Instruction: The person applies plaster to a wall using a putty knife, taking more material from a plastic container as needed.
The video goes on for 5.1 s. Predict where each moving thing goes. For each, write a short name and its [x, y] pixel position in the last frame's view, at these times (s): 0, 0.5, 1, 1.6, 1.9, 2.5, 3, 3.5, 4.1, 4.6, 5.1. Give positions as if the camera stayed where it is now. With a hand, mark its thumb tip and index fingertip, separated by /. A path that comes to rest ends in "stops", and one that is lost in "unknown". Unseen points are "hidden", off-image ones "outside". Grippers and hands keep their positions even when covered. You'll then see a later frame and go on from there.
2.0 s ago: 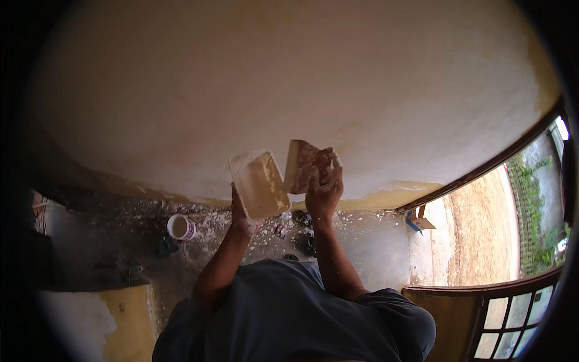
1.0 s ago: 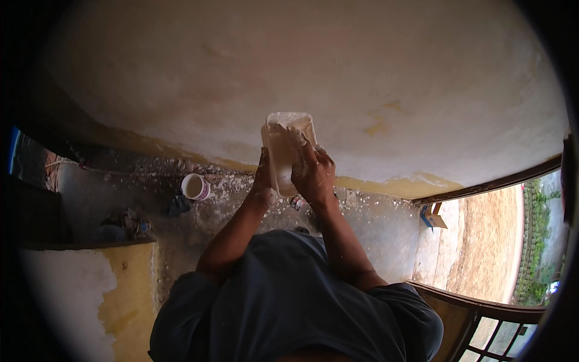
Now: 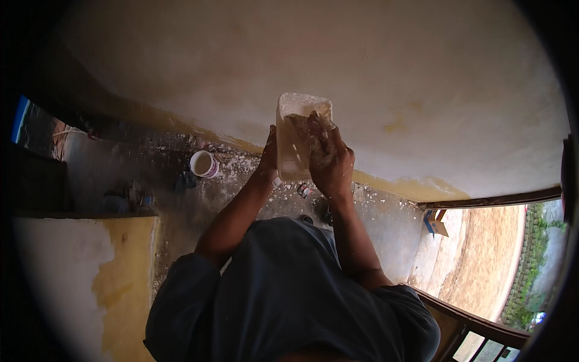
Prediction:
rectangular plastic plaster container: [301, 135] [288, 139] [284, 140] [281, 134] [280, 137] [290, 147] [292, 147] [298, 144] [305, 146] [304, 148] [296, 146]
wide putty knife: [307, 132] [300, 129] [291, 122] [307, 125] [311, 135] [297, 154] [310, 143] [316, 132] [320, 142] [303, 149] [314, 148]
left hand: [277, 125]/[303, 123] [270, 126]/[299, 121] [267, 125]/[294, 115] [261, 129]/[277, 119] [261, 132]/[279, 126] [271, 141]/[291, 135] [269, 142]/[293, 138] [268, 136]/[290, 133] [276, 136]/[295, 134] [276, 138]/[299, 135] [269, 138]/[293, 135]
right hand: [316, 146]/[315, 119] [312, 139]/[317, 118] [302, 138]/[300, 115] [320, 140]/[333, 116] [320, 149]/[335, 124] [308, 162]/[328, 140] [322, 153]/[331, 131] [325, 140]/[331, 122] [327, 148]/[337, 132] [309, 153]/[321, 136] [320, 146]/[327, 131]

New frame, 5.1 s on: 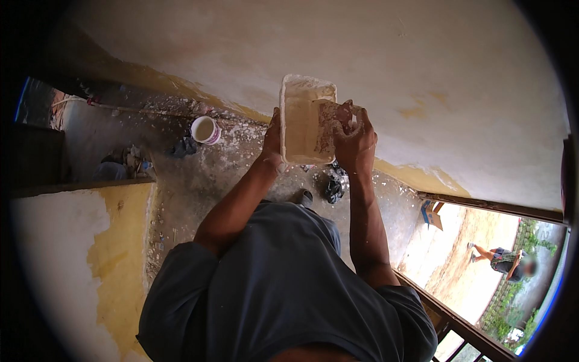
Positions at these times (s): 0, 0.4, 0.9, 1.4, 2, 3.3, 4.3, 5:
rectangular plastic plaster container: [308, 119] [309, 119] [314, 120] [306, 119] [304, 120] [307, 117] [318, 124] [325, 124]
wide putty knife: [329, 125] [335, 122] [317, 120] [311, 118] [309, 126] [318, 117] [319, 121] [339, 123]
left hand: [280, 108]/[305, 107] [282, 110]/[305, 108] [284, 109]/[310, 107] [286, 113]/[308, 107] [282, 116]/[300, 110] [282, 111]/[305, 103] [294, 111]/[316, 113] [299, 108]/[323, 110]
right hand: [336, 123]/[345, 108] [335, 119]/[346, 106] [325, 127]/[340, 108] [319, 123]/[329, 106] [323, 126]/[335, 118] [322, 125]/[331, 109] [330, 116]/[334, 105] [354, 122]/[362, 110]

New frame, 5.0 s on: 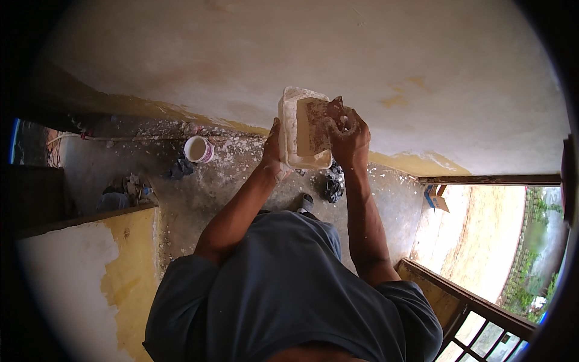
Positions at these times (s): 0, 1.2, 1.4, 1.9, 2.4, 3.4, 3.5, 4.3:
rectangular plastic plaster container: [305, 129] [273, 118] [227, 131] [204, 159] [195, 158] [191, 161] stops
wide putty knife: [317, 126] [373, 132] [380, 120] [407, 131] [365, 108] [405, 98] [405, 95] [388, 113]
left hand: [276, 117]/[301, 115] [248, 121]/[270, 112] [203, 141]/[223, 126] [185, 167]/[204, 152] [177, 167]/[197, 153] [170, 168]/[191, 153] stops
right hand: [331, 122]/[338, 109] [378, 141]/[381, 139] [386, 118]/[386, 118] [409, 138]/[416, 137] [362, 118]/[369, 115] [409, 94]/[409, 96] [409, 89]/[410, 94] [378, 116]/[387, 115]

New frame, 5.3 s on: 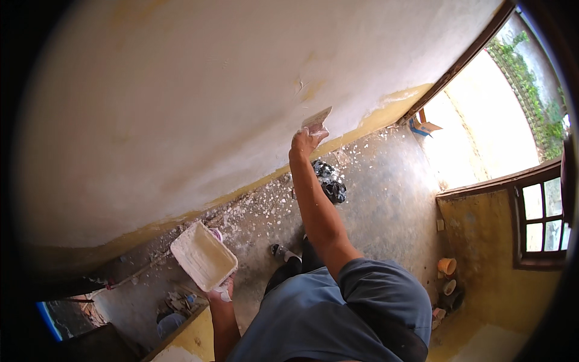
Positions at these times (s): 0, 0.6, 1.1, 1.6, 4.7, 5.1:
rectangular plastic plaster container: hidden [206, 251] [207, 239] [207, 238] [205, 248] [205, 246]
wide putty knife: [317, 120] [312, 152] [323, 102] [413, 71] [356, 120] [329, 138]
right hand: [302, 128]/[315, 122] [310, 148]/[314, 144] [324, 98]/[325, 93] [417, 77]/[414, 67] [353, 124]/[357, 120] [331, 145]/[332, 134]

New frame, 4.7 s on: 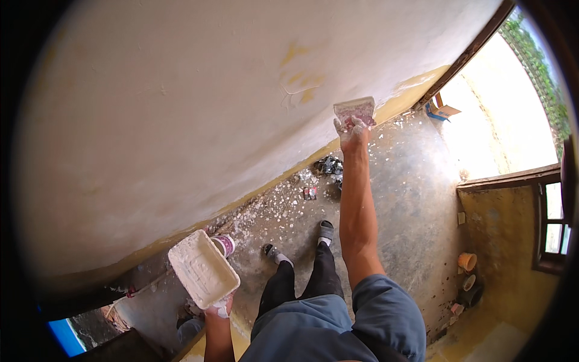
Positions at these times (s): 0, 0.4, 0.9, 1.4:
wide putty knife: [355, 112] [326, 136] [364, 84] [351, 54]
right hand: [352, 117]/[356, 111] [330, 143]/[329, 131] [369, 84]/[367, 77] [345, 85]/[353, 69]

